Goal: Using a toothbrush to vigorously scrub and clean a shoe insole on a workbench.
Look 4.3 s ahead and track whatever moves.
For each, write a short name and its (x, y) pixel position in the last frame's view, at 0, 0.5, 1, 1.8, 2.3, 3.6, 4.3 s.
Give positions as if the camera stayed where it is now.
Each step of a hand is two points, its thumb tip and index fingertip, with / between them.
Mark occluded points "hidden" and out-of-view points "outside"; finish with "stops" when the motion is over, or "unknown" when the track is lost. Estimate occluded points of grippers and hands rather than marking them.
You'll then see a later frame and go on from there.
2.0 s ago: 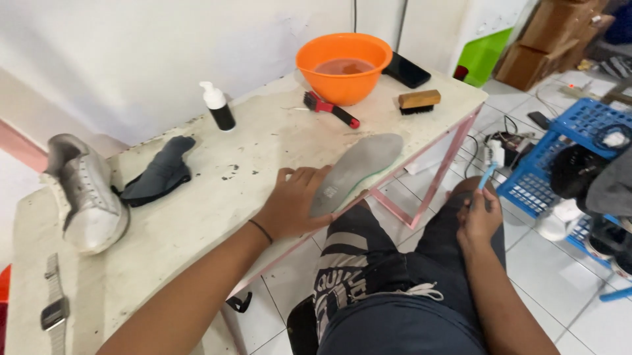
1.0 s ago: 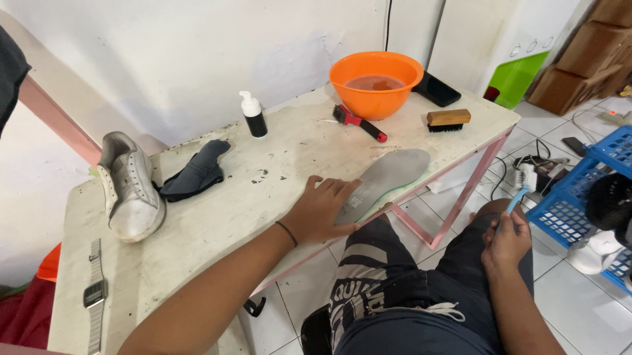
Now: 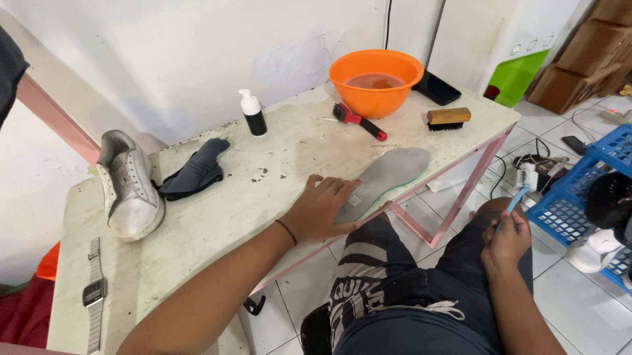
blue toothbrush with white head: (516, 198) (516, 198) (517, 198) hidden hidden (403, 187) (390, 194)
left hand: (359, 225)/(362, 182) (358, 225)/(361, 182) (359, 226)/(361, 182) (357, 228)/(361, 183) (356, 227)/(360, 184) (365, 225)/(342, 197) (364, 225)/(345, 201)

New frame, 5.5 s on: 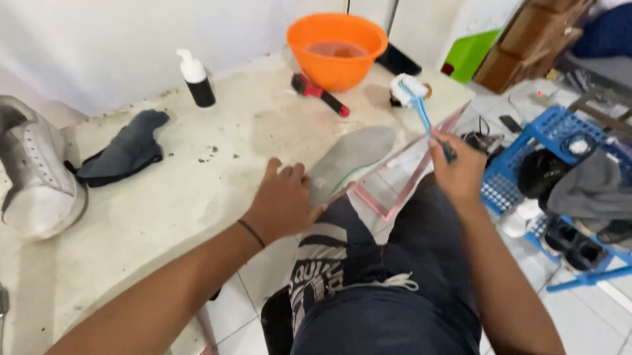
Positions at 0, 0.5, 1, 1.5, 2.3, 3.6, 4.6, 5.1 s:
blue toothbrush with white head: (424, 116) (360, 167) (378, 143) (376, 145) (373, 144) (394, 148) (370, 177) (365, 145)
right hand: (426, 141)/(427, 134) (382, 179)/(378, 174) (391, 164)/(389, 164) (390, 167)/(387, 164) (384, 167)/(377, 163) (400, 176)/(397, 172) (393, 187)/(391, 183) (380, 167)/(376, 160)

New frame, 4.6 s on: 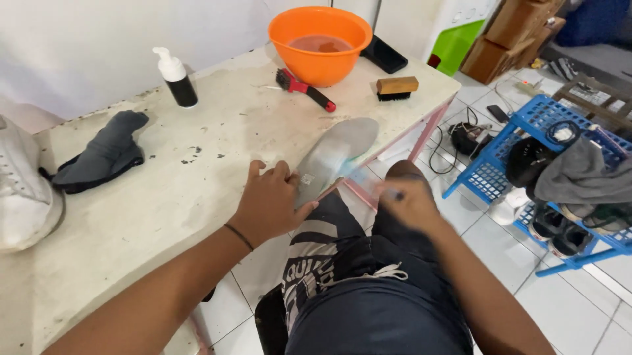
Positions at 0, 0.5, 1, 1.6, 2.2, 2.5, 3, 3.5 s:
blue toothbrush with white head: (358, 177) (352, 144) (339, 178) (373, 155) (340, 173) (318, 182) (321, 174) (324, 172)
gray shoe insole: (334, 157) (327, 152) (329, 156) (336, 148) (338, 144) (336, 141) (329, 139) (331, 137)
left hand: (314, 206)/(296, 177) (316, 204)/(293, 176) (315, 207)/(284, 161) (306, 195)/(295, 188) (328, 222)/(303, 188) (331, 233)/(310, 192) (333, 252)/(315, 202) (334, 248)/(313, 203)
right hand: (381, 185)/(379, 181) (368, 166)/(364, 159) (364, 187)/(357, 177) (387, 181)/(384, 158) (364, 183)/(359, 177) (338, 194)/(333, 189) (340, 186)/(328, 178) (344, 190)/(335, 178)

